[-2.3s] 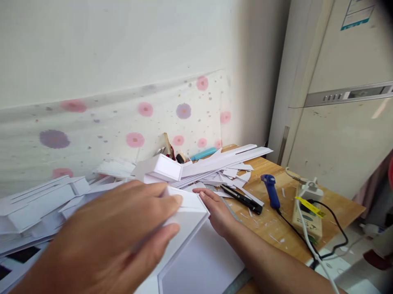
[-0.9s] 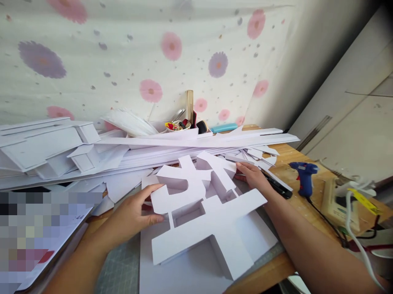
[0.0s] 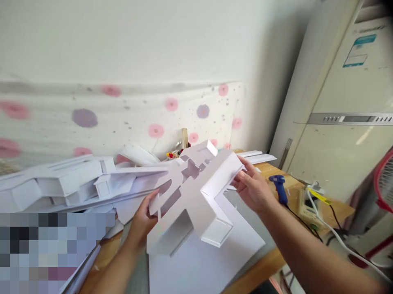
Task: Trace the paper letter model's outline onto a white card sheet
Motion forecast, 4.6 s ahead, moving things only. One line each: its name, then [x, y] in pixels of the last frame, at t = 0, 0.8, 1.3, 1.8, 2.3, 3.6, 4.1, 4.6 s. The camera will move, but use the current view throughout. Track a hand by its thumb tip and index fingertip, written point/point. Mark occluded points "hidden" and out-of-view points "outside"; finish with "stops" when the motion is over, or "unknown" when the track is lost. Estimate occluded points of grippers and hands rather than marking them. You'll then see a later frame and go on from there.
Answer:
white 3D paper letter model: [193, 192] [163, 189] [194, 201] [195, 225] [197, 229] [200, 227] [198, 222] [200, 226]
right hand: [237, 171]/[233, 158] [153, 235]/[158, 204] [229, 217]/[219, 205] [228, 234]/[218, 220] [237, 233]/[226, 203] [238, 226]/[233, 215] [242, 224]/[233, 209] [241, 223]/[237, 212]

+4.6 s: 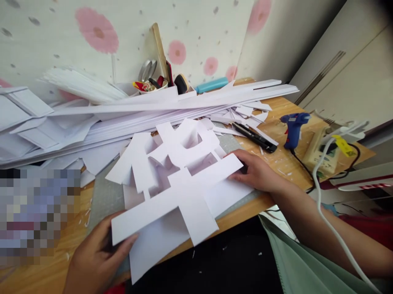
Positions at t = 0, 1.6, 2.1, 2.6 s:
white 3D paper letter model: [178, 180] [174, 175] [169, 174] [164, 174]
left hand: [135, 230]/[127, 217] [191, 209]/[193, 190] unknown
right hand: [228, 176]/[226, 163] [228, 174]/[219, 158] [239, 145]/[233, 136] [158, 144]/[149, 132]

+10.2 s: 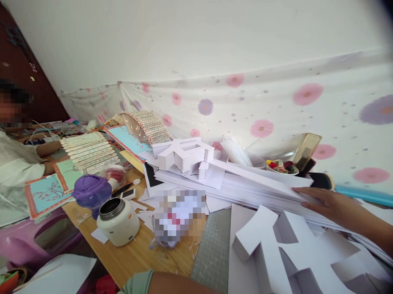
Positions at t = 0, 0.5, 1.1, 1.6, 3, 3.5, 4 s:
stack of long white card sheets and strips: [264, 189] [264, 189] [264, 189] [264, 189] [264, 189] [262, 185] [259, 182]
right hand: [302, 201]/[293, 191] [325, 229]/[309, 207] outside outside outside [328, 216]/[322, 200] [317, 203]/[318, 194]

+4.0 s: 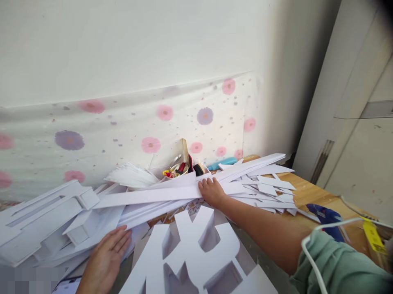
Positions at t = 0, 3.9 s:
stack of long white card sheets and strips: [163, 200] [155, 192]
left hand: [122, 231]/[122, 227] [115, 229]/[116, 221]
right hand: [202, 191]/[201, 183] [198, 181]/[198, 176]

